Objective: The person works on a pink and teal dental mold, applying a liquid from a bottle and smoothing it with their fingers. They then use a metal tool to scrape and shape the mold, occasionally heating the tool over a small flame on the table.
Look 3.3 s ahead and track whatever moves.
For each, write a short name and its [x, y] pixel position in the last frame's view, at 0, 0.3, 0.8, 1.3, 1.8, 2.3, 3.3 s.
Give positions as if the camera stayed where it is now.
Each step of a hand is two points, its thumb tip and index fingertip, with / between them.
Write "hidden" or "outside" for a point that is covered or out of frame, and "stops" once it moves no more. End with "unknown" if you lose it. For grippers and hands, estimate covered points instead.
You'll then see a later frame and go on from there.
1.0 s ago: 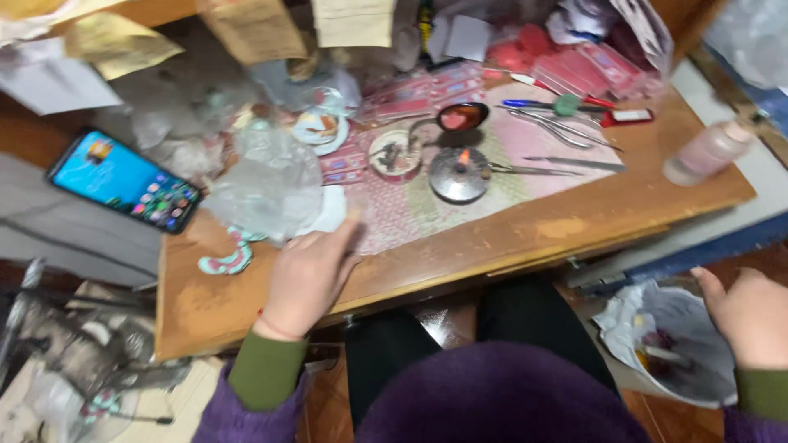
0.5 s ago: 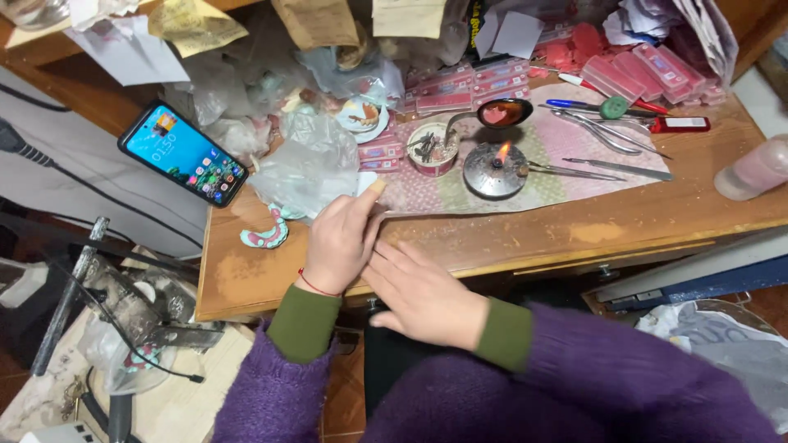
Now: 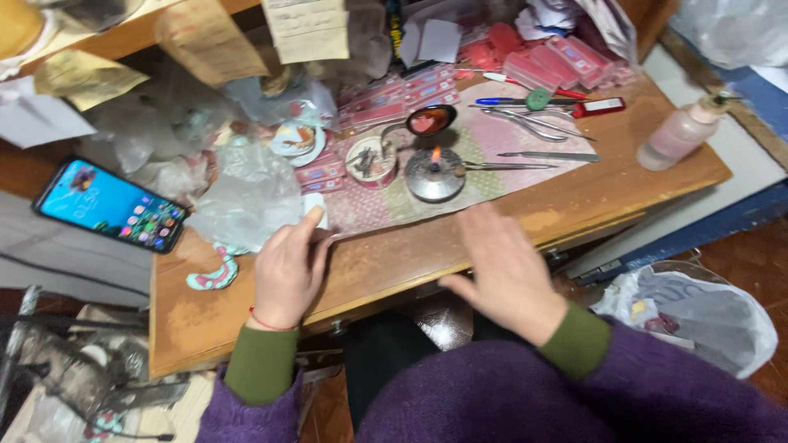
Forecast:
left hand: [329, 241]/[317, 210] [338, 253]/[333, 218] [341, 293]/[318, 282] [274, 345]/[255, 358] [242, 372]/[220, 385] [216, 432]/[186, 433] outside
right hand: [445, 279]/[468, 210] [651, 237]/[706, 231] [711, 252]/[724, 272] [469, 276]/[463, 268] [344, 305]/[338, 236] [267, 362]/[243, 294] outside

